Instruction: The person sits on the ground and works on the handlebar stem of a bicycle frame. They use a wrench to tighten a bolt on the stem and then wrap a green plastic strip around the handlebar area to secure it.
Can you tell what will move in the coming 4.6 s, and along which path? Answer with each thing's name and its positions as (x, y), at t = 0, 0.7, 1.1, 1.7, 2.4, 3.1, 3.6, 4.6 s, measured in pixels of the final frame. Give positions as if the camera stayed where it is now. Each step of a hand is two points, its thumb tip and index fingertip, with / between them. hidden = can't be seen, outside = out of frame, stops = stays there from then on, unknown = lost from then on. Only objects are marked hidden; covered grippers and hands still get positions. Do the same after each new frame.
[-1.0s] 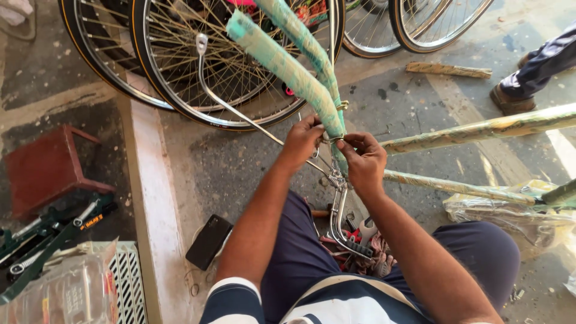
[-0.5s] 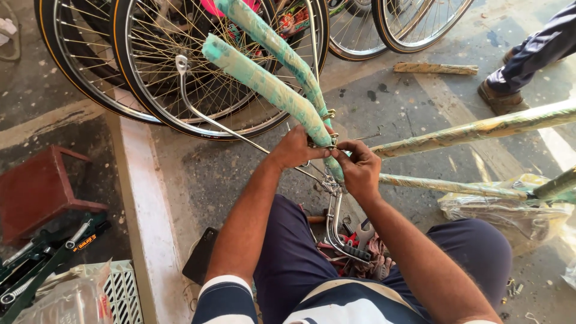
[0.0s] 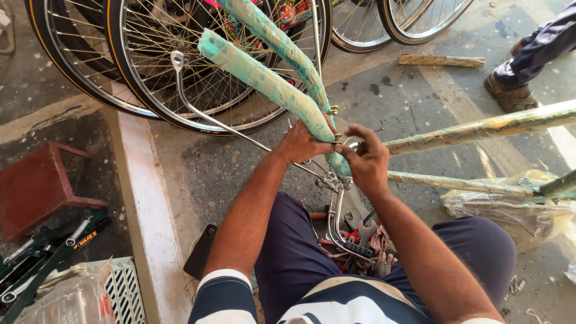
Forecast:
right hand: (338, 148)/(345, 133) (338, 147)/(339, 137) (332, 143)/(344, 139) (340, 147)/(343, 139) (346, 137)/(343, 134) (342, 135)/(340, 135) (340, 134)/(340, 134) (335, 130)/(337, 127)

